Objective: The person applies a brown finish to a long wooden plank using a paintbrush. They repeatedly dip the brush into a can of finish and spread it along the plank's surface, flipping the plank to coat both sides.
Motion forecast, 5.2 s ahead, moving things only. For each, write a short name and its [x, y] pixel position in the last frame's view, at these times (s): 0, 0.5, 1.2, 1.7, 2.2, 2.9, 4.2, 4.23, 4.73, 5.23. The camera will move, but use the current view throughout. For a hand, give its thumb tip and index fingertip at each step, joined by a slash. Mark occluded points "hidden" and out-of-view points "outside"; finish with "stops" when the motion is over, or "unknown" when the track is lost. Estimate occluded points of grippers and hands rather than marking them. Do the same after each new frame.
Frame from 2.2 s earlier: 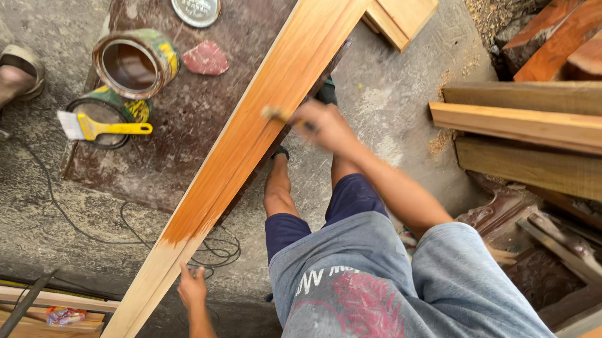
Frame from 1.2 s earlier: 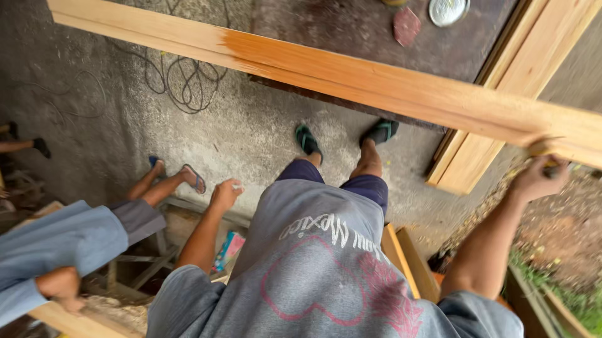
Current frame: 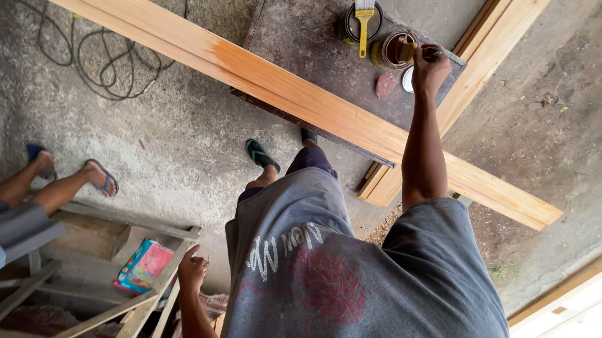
yellow paintbrush with black handle tip and stained bristles: [414, 52] [417, 53] [411, 65] [425, 113] [250, 38] outside outside outside outside outside
left hand: [206, 255]/[201, 240] [229, 264]/[216, 253] [223, 248]/[214, 234] [196, 224]/[191, 210] [67, 179]/[64, 164] outside outside outside outside outside
right hand: [421, 47]/[424, 48] [417, 51]/[419, 48] [418, 60]/[418, 60] [434, 107]/[434, 110] [259, 46]/[264, 44] outside outside outside outside outside

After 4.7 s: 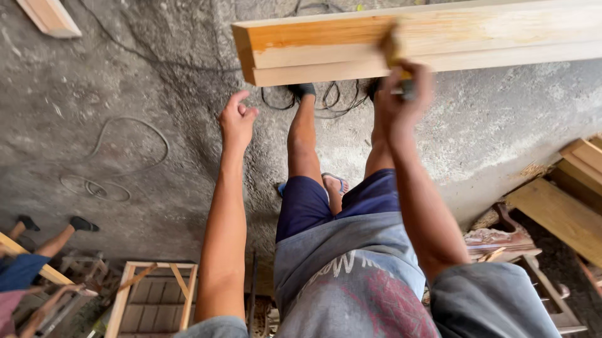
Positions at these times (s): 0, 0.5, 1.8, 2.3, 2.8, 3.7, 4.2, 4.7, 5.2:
yellow paintbrush with black handle tip and stained bristles: [395, 58] outside hidden outside outside [584, 92] [597, 211] outside outside
left hand: [253, 110]/[245, 92] [341, 113]/[340, 84] [519, 101]/[536, 69] [529, 99]/[545, 68] [426, 92]/[423, 70] [375, 140]/[360, 115] [480, 81]/[474, 56] outside [561, 118]/[550, 119]
right hand: [384, 67]/[388, 57] [592, 57]/[594, 56] unknown

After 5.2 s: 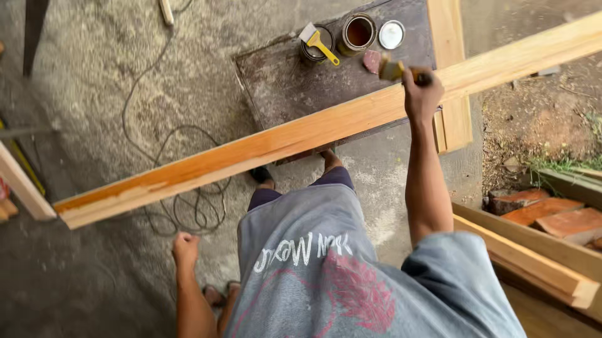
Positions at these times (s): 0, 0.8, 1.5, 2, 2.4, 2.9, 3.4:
yellow paintbrush with black handle tip and stained bristles: [402, 72] [353, 28] [366, 23] [362, 62] [213, 151] [66, 230] [149, 180]
left hand: [196, 233]/[190, 236] [261, 278]/[264, 294] [264, 281]/[264, 293] [247, 284]/[249, 291] [194, 332]/[201, 335] outside [70, 333]/[71, 329]
right hand: [405, 72]/[406, 76] [350, 24]/[353, 23] [366, 17]/[368, 19] [364, 57]/[369, 52] [213, 151]/[216, 145] [79, 232]/[74, 230] [154, 185]/[151, 182]

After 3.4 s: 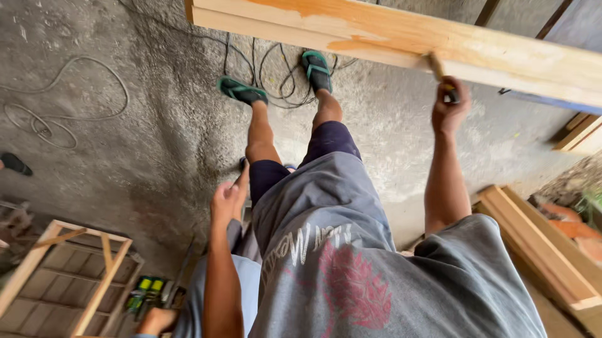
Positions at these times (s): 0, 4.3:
yellow paintbrush with black handle tip and stained bristles: [441, 77] [483, 69]
left hand: [236, 188]/[231, 181] outside
right hand: [444, 87]/[445, 82] [456, 79]/[467, 69]

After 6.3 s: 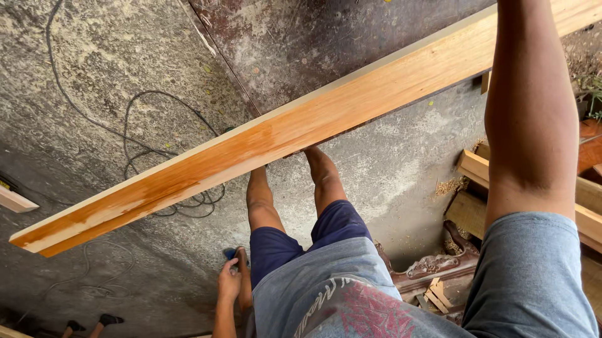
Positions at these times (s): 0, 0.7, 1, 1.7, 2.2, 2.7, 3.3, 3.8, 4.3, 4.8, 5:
yellow paintbrush with black handle tip and stained bristles: hidden hidden [317, 182] [187, 230] [259, 226] [242, 220] [225, 214] [201, 227] [135, 255] [92, 271] [114, 270]
left hand: [242, 271]/[237, 256] [236, 264]/[235, 258] [222, 272]/[219, 262] [180, 287]/[178, 275] [189, 272]/[187, 260] [205, 244]/[198, 229] [152, 269]/[146, 260] [73, 268]/[73, 260] [45, 262]/[54, 256] [56, 256]/[48, 252] [58, 259]/[53, 254]

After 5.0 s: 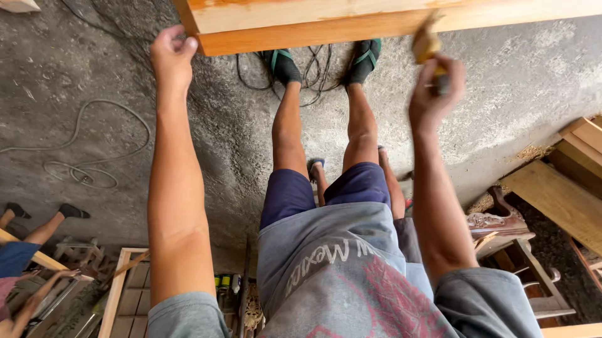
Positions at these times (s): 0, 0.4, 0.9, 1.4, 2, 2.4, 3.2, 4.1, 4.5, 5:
yellow paintbrush with black handle tip and stained bristles: [432, 54] [318, 60] [373, 72] outside outside [511, 77] outside outside outside outside
left hand: [191, 39]/[182, 26] [201, 40]/[197, 33] [225, 52]/[220, 42] [330, 134]/[322, 121] [367, 159]/[358, 147] [392, 171]/[380, 155] [491, 128]/[480, 118] [558, 198]/[541, 181] [533, 191]/[522, 176] [478, 199]/[461, 189]
right hand: [421, 55]/[421, 52] [329, 82]/[328, 72] [380, 101]/[385, 84] outside outside [505, 99]/[513, 84] outside outside outside outside

